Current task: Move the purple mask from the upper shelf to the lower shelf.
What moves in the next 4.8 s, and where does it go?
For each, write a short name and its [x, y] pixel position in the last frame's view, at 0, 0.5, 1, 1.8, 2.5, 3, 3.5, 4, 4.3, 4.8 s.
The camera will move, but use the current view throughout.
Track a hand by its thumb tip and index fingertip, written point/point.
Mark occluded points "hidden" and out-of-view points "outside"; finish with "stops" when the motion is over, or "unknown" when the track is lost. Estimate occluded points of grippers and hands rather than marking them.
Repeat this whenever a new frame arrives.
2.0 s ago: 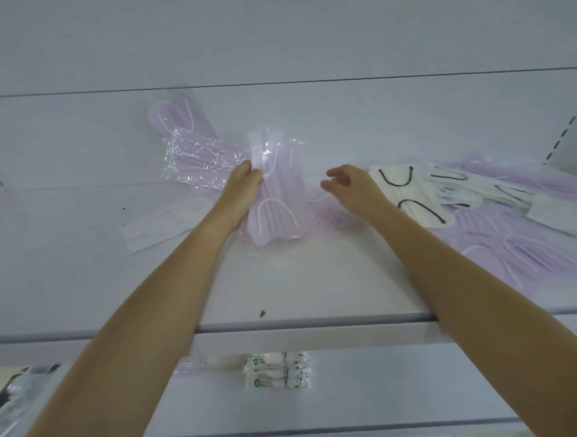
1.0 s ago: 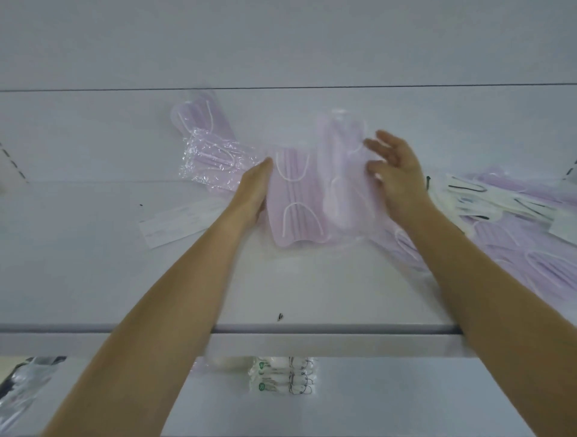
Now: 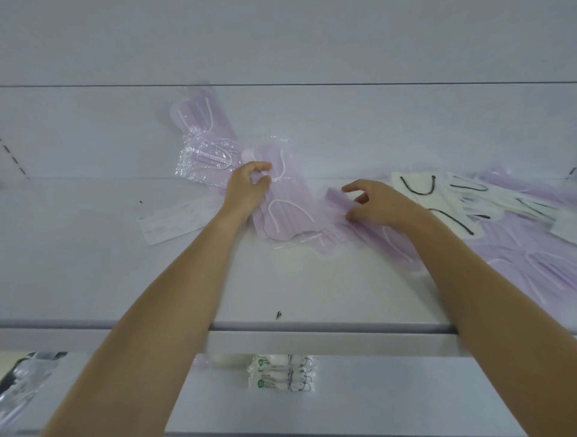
stack of purple masks: [279, 192] [323, 195] [264, 178] [243, 164] [178, 182] [180, 176] [172, 177] [193, 165] [265, 167] [257, 358]
left hand: [263, 177]/[270, 164] [316, 173]/[318, 168] [239, 173]/[246, 145] [228, 161]/[205, 122] [165, 180]/[112, 148] [165, 177]/[113, 151] [159, 180]/[106, 151] [179, 165]/[166, 130] [233, 130]/[247, 135] [240, 360]/[149, 284]
right hand: [346, 214]/[340, 188] [333, 182]/[344, 157] [329, 212]/[328, 189] [301, 177]/[304, 157] [234, 181]/[251, 151] [226, 144]/[234, 145] [227, 141]/[230, 139] [267, 118]/[274, 120] [288, 146]/[299, 147] [293, 348]/[282, 286]

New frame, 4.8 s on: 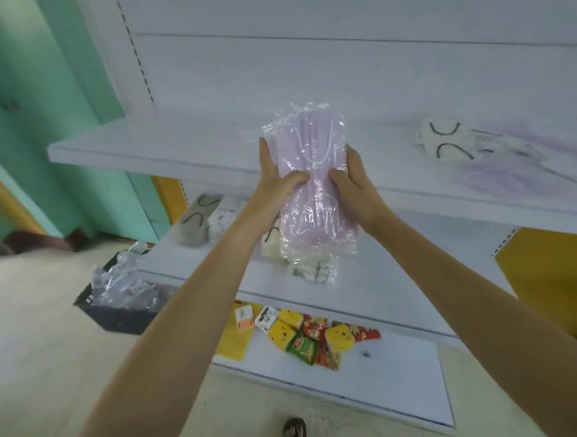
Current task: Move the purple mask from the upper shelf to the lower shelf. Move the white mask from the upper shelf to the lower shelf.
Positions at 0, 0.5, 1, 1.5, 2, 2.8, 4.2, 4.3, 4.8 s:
stack of purple masks: [313, 180] [230, 278] [225, 241] [250, 221] [253, 224] [257, 224] [252, 243] stops
left hand: [306, 173]/[261, 137] [220, 290]/[227, 280] [211, 251]/[216, 243] [229, 233]/[237, 222] [231, 225]/[235, 219] [258, 254]/[263, 227] [228, 205]/[242, 195] [247, 182]/[262, 169] [370, 164]/[377, 153]
right hand: [334, 171]/[332, 144] [243, 287]/[247, 259] [230, 263]/[245, 245] [258, 228]/[259, 220] [255, 230]/[265, 225] [270, 234]/[284, 218] [273, 221]/[276, 201] [298, 212]/[300, 193] [462, 177]/[482, 162]

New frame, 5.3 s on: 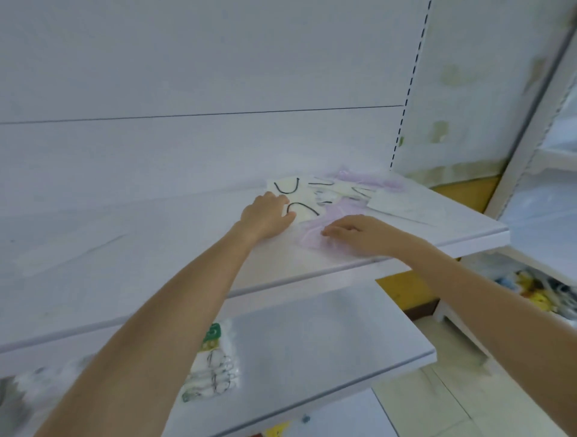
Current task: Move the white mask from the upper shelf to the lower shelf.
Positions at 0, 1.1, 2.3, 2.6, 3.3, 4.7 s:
stack of white masks with black ear loops: [294, 198] [264, 196] [267, 189] [285, 191] [274, 184] [270, 176]
left hand: [293, 211]/[285, 200] [251, 191]/[251, 171] [260, 178]/[254, 162] [278, 185]/[266, 172] [267, 164]/[268, 164] [263, 174]/[254, 161]
right hand: [327, 228]/[331, 244] [333, 186]/[337, 171] [339, 155]/[339, 146] [303, 167]/[303, 162] [319, 158]/[330, 148] [281, 202]/[283, 160]

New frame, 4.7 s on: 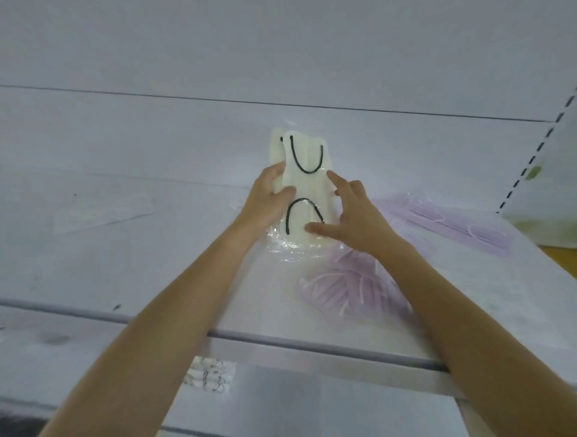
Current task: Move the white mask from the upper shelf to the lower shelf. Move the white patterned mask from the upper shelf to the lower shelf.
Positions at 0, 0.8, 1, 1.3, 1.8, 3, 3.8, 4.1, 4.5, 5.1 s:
stack of white masks with black ear loops: [303, 189] outside outside [65, 373] [163, 309] [149, 329] stops
white masks with blue pattern: [104, 213] [104, 213] [104, 213] [104, 213] [104, 213] [104, 213] [174, 209] [191, 176] [205, 190] [200, 184]
left hand: [294, 185]/[291, 166] outside outside [23, 421]/[45, 386] [143, 323]/[151, 304] outside [158, 211]/[156, 202] [181, 174]/[179, 160] [202, 176]/[216, 180] [177, 184]/[183, 170]
right hand: [304, 226]/[327, 172] outside/[4, 367] outside [68, 415]/[99, 377] [164, 331]/[170, 322] outside [264, 226]/[288, 217] [271, 216]/[285, 217] [197, 202]/[202, 212] [266, 198]/[267, 203]

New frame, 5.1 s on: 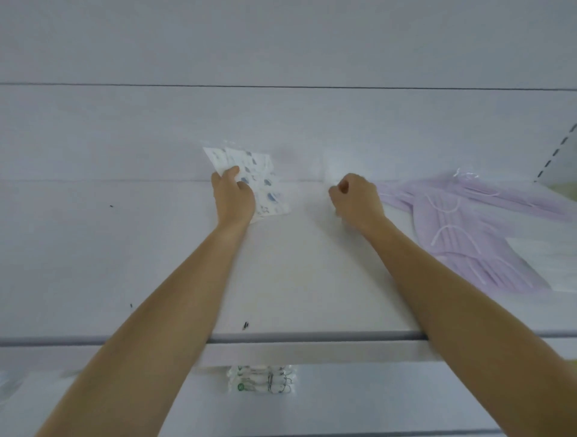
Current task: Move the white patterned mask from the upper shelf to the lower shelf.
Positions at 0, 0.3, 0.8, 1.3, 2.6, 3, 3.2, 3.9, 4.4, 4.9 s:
white masks with blue pattern: [253, 182] [286, 185] [334, 174] [341, 191] [165, 224] outside outside [127, 327] [145, 306] [147, 306]
left hand: [234, 184]/[233, 168] [284, 185]/[275, 170] [315, 179]/[311, 152] [328, 195]/[329, 169] [153, 250]/[156, 219] outside outside [90, 359]/[98, 340] [130, 326]/[127, 306] [129, 328]/[129, 309]
right hand: [336, 189]/[336, 194] [297, 195]/[297, 202] [404, 210]/[422, 198] [430, 230]/[429, 219] [146, 301]/[147, 243] outside outside [130, 365]/[135, 344] [144, 334]/[146, 320] [152, 315]/[141, 318]

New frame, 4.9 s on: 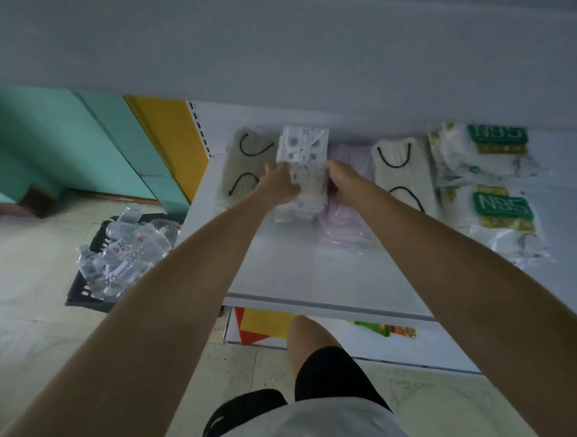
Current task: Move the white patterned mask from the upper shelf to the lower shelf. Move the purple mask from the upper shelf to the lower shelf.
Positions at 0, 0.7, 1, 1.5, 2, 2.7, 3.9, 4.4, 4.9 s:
left hand: [295, 187]/[285, 166] [302, 172]/[296, 145] [357, 207]/[364, 186] [395, 189]/[378, 178] [401, 192]/[387, 175] [381, 209]/[373, 201] [408, 292]/[410, 242] unknown
right hand: [325, 174]/[319, 175] [376, 201]/[391, 175] [386, 217]/[400, 190] [447, 190]/[461, 151] [455, 193]/[469, 160] [407, 214]/[408, 196] [461, 352]/[444, 288] unknown

